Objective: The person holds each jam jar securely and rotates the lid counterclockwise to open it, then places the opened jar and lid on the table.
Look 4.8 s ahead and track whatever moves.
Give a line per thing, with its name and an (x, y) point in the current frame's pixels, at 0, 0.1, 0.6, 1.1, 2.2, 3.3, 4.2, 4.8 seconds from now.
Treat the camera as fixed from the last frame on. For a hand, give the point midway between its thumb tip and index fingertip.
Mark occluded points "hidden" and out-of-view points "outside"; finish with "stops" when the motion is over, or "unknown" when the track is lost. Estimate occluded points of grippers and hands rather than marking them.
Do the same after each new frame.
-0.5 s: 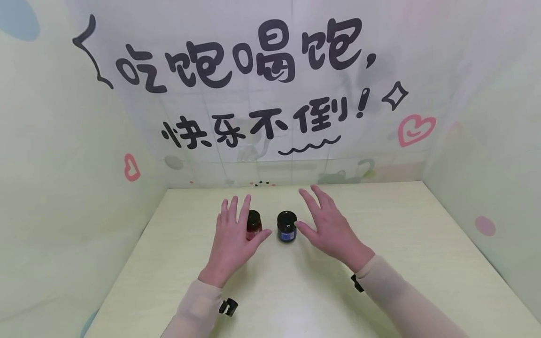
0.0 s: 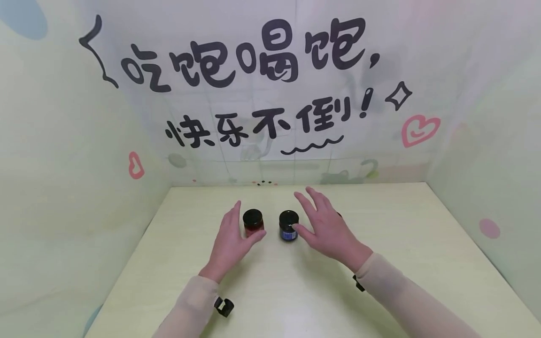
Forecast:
pink-labeled jam jar: (254, 225) (254, 225) (253, 225) (252, 225) (263, 226) (273, 234) (279, 239) (282, 241)
black jar lid with white underside: (253, 216) (253, 216) (253, 216) (252, 217) (267, 218) (285, 227) (292, 230) (295, 230)
left hand: (245, 216) (244, 216) (247, 218) (249, 224) (262, 224) (276, 232) (285, 235) (289, 240)
right hand: (287, 209) (286, 210) (279, 209) (275, 209) (271, 207) (273, 221) (278, 226) (280, 228)

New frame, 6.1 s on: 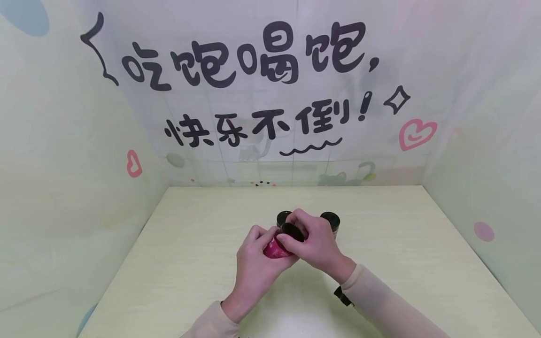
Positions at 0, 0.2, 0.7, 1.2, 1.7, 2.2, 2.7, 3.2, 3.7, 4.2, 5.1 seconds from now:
pink-labeled jam jar: (278, 245) (278, 245) (279, 243) (280, 239) (279, 231) stops
black jar lid with white underside: (292, 233) (292, 233) (291, 234) (290, 229) (287, 221) (287, 220) (287, 221) stops
left hand: (285, 241) (285, 241) (282, 238) (280, 234) stops
right hand: (276, 232) (277, 231) (279, 226) (277, 224) stops

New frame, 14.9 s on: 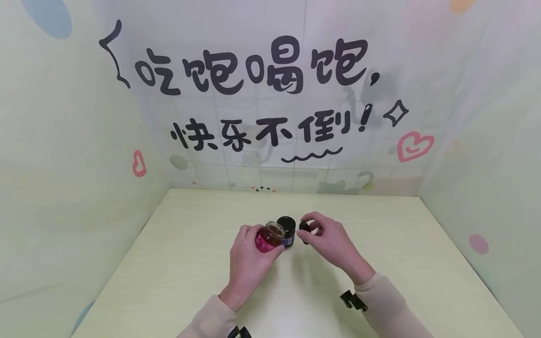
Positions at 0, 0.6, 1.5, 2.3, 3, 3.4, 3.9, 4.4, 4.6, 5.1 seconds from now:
pink-labeled jam jar: (269, 238) (261, 235) (253, 235) (244, 235) (238, 234) (234, 234) (230, 236) (225, 237) (224, 237) (219, 239)
black jar lid with white underside: (304, 233) (310, 233) (321, 233) (333, 231) (345, 233) (352, 237) (356, 240) (360, 242) (363, 243) (370, 247)
left hand: (268, 237) (259, 235) (251, 234) (241, 233) (234, 232) (230, 232) (227, 234) (223, 235) (221, 236) (217, 237)
right hand: (291, 227) (296, 229) (307, 228) (318, 229) (334, 230) (342, 232) (348, 237) (353, 242) (356, 244) (363, 249)

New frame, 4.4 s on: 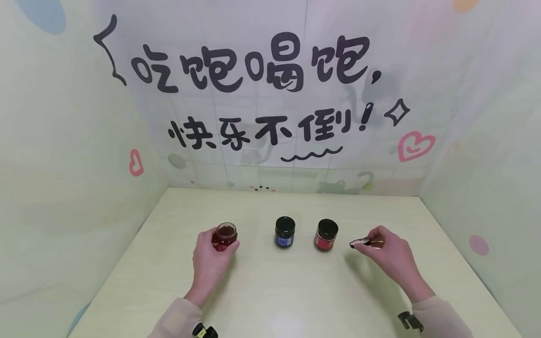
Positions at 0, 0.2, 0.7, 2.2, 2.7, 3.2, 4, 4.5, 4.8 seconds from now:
pink-labeled jam jar: (224, 238) (222, 238) (218, 239) stops
black jar lid with white underside: (361, 242) (363, 244) (371, 248) (368, 253) stops
left hand: (221, 236) (220, 236) (215, 238) (210, 240) (210, 240) (209, 240) (211, 227) (215, 225) (220, 223)
right hand: (354, 242) (356, 245) (363, 250) (372, 263) (372, 264) (371, 265) (368, 248) (364, 237) (363, 232)

